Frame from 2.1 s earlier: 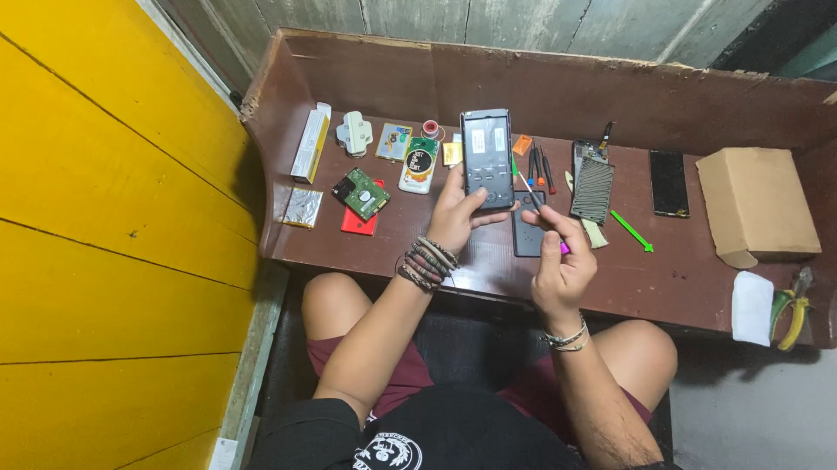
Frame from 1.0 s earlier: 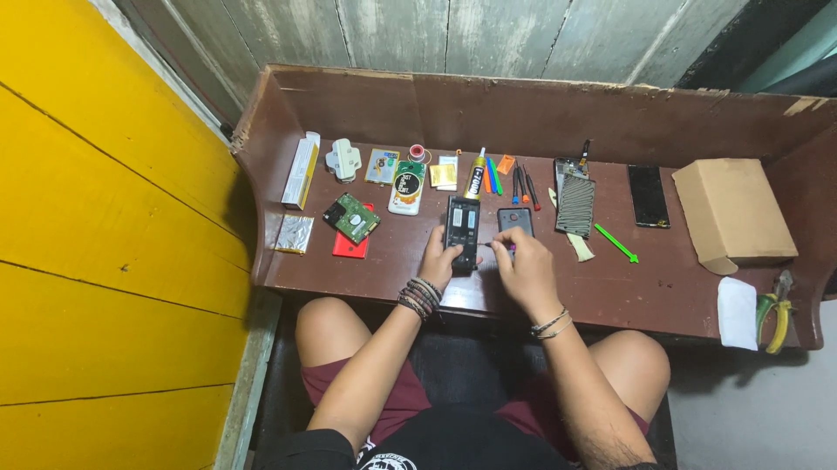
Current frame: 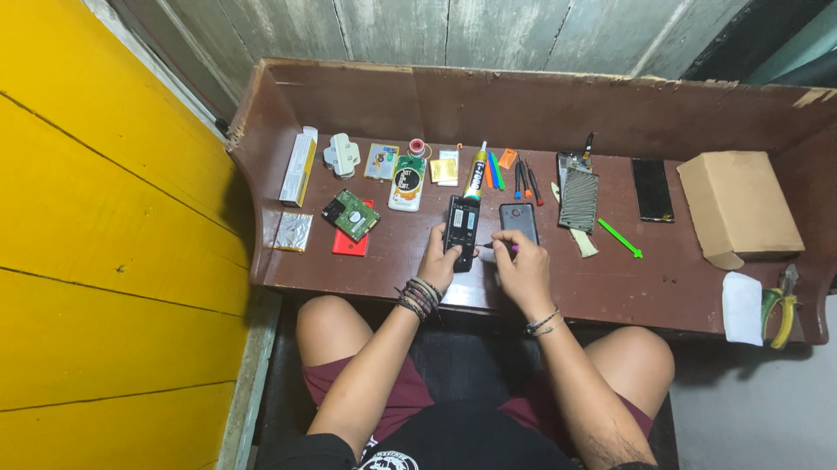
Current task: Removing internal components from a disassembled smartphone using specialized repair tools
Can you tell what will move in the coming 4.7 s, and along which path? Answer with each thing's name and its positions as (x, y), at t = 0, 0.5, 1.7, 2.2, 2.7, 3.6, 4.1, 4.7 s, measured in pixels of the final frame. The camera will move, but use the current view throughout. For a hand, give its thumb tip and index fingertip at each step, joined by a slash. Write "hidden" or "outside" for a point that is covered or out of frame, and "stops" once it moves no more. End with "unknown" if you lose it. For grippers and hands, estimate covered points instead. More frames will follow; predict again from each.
black smartphone with exposed internals: (462, 234) (448, 229) (453, 233) (469, 210) (479, 186) (479, 215) (472, 234) (474, 235)
precision screwdriver with magenta cap: (494, 245) (492, 241) (489, 248) (514, 233) (539, 223) (521, 236) (504, 245) (505, 247)
left hand: (461, 248)/(457, 227) (450, 241)/(443, 222) (456, 249)/(453, 228) (473, 233)/(470, 208) (485, 217)/(474, 181) (486, 235)/(480, 214) (473, 248)/(466, 231) (478, 250)/(472, 232)
right hand: (500, 246)/(494, 239) (499, 242)/(494, 232) (492, 255)/(485, 245) (514, 234)/(511, 220) (541, 225)/(548, 196) (516, 225)/(529, 216) (508, 243)/(507, 226) (509, 243)/(511, 242)

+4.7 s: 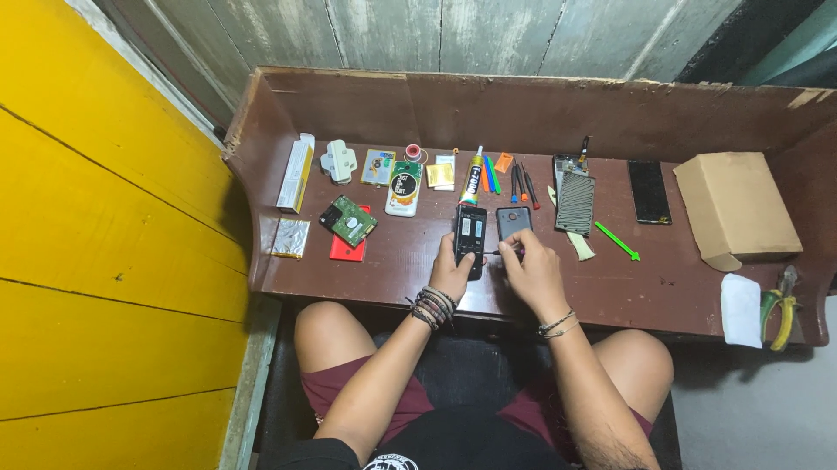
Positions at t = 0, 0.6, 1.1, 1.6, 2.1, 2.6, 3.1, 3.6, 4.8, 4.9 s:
precision screwdriver with magenta cap: (501, 253) (502, 253) (504, 254) (505, 254) (507, 256) (504, 259) (509, 263) (509, 262) (544, 263) (545, 264)
right hand: (504, 249)/(507, 249) (507, 250)/(506, 246) (509, 261)/(509, 242) (513, 247)/(516, 246) (521, 253)/(514, 248) (512, 261)/(513, 255) (516, 266)/(510, 258) (521, 266)/(518, 257) (553, 266)/(554, 262) (553, 266)/(554, 261)

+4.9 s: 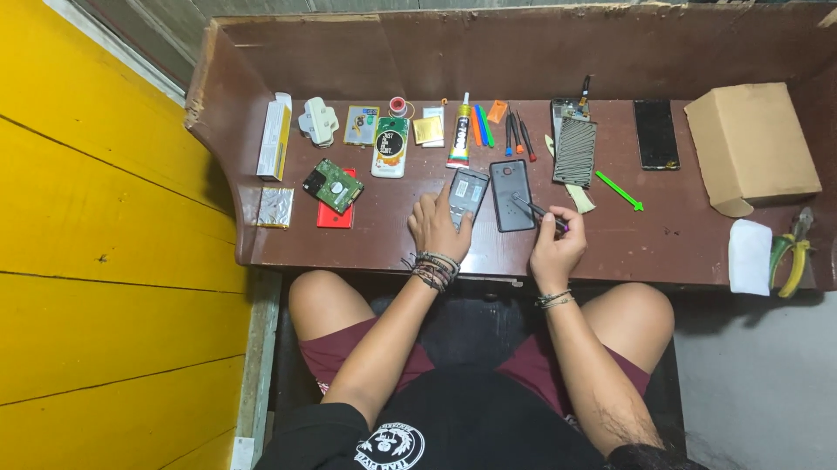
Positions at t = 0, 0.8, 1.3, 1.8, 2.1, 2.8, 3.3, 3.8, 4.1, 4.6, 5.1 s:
black smartphone with exposed internals: (464, 201) (464, 201) (464, 201) (464, 201) (453, 210) (458, 149) (460, 154) (463, 199) stops
precision screwdriver with magenta cap: (540, 213) (540, 217) (541, 213) (538, 213) (534, 213) (505, 181) (498, 190) (491, 210) stops
left hand: (470, 215)/(448, 185) (510, 205)/(503, 203) (504, 211)/(503, 200) (462, 229)/(439, 191) (461, 239)/(427, 191) (452, 172)/(447, 142) (454, 179)/(448, 142) (466, 215)/(461, 187) stops
right hand: (549, 214)/(550, 209) (549, 218)/(550, 214) (553, 218)/(553, 213) (549, 218)/(550, 214) (546, 219)/(546, 215) (522, 191)/(518, 182) (516, 198)/(508, 192) (498, 214)/(492, 210) (495, 209)/(494, 210) (495, 214)/(485, 202) (496, 206)/(492, 201)

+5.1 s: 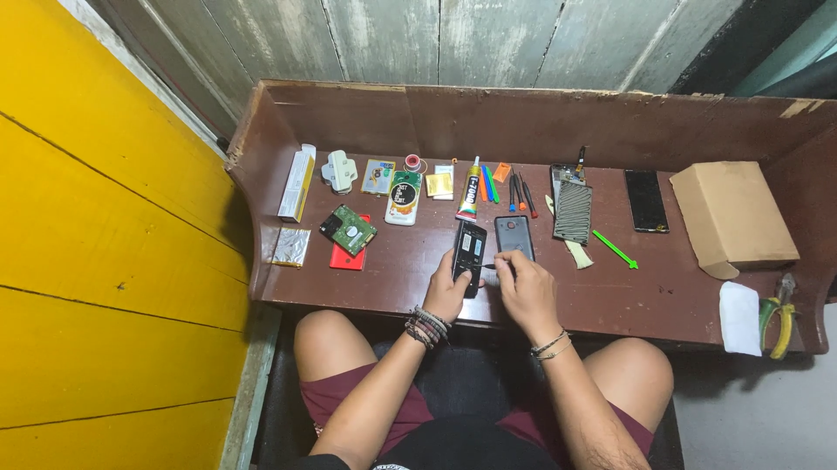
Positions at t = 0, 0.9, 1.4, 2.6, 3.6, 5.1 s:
left hand: (471, 276)/(465, 249) (470, 275)/(465, 249) (469, 276)/(464, 249) (465, 248)/(465, 237) (458, 256)/(459, 246) (454, 261)/(454, 250)

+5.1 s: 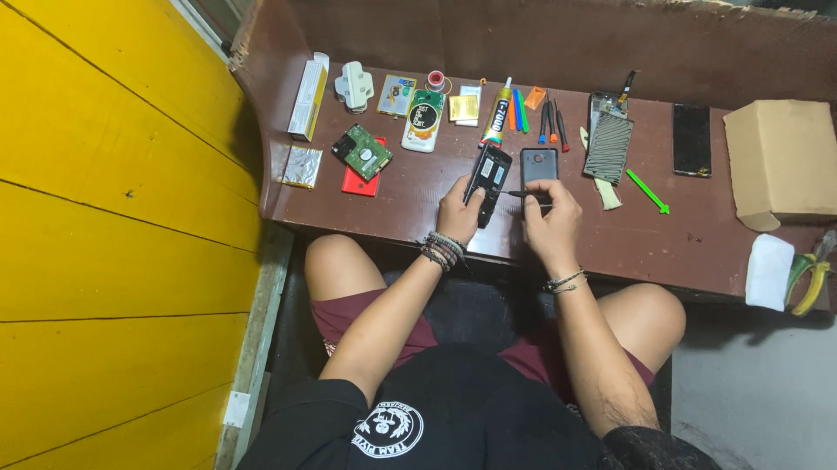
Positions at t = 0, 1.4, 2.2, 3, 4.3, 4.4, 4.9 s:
black smartphone with exposed internals: (487, 185) (486, 187) (487, 186) (490, 185) (492, 181) (491, 182) (470, 170)
left hand: (479, 189)/(479, 178) (481, 190)/(481, 177) (481, 190)/(482, 176) (486, 192)/(483, 176) (492, 191)/(485, 179) (490, 190)/(484, 179) (467, 175)/(459, 164)

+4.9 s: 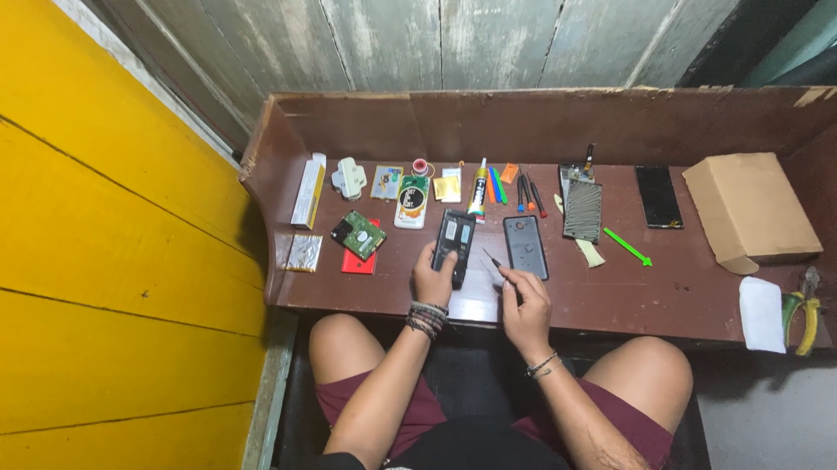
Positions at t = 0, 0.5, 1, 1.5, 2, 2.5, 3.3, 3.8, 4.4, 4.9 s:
black smartphone with exposed internals: (454, 248) (469, 204) (478, 206) (475, 210) (474, 234) (469, 241) (468, 241) (469, 242) (467, 245) (475, 250)
precision screwdriver with magenta cap: (501, 268) (502, 250) (505, 248) (503, 248) (505, 262) (502, 265) (502, 265) (501, 265) (498, 264) (505, 260)
left hand: (451, 253)/(443, 243) (454, 218)/(461, 199) (466, 226)/(471, 205) (464, 233)/(467, 210) (466, 248)/(468, 229) stops
right hand: (508, 283)/(498, 270) (516, 272)/(508, 254) (519, 269)/(511, 249) (520, 268)/(509, 250) (517, 272)/(508, 258) (516, 273)/(506, 262) (516, 274)/(506, 262) (516, 273)/(505, 262) (513, 273)/(497, 266) (507, 261)/(499, 251)

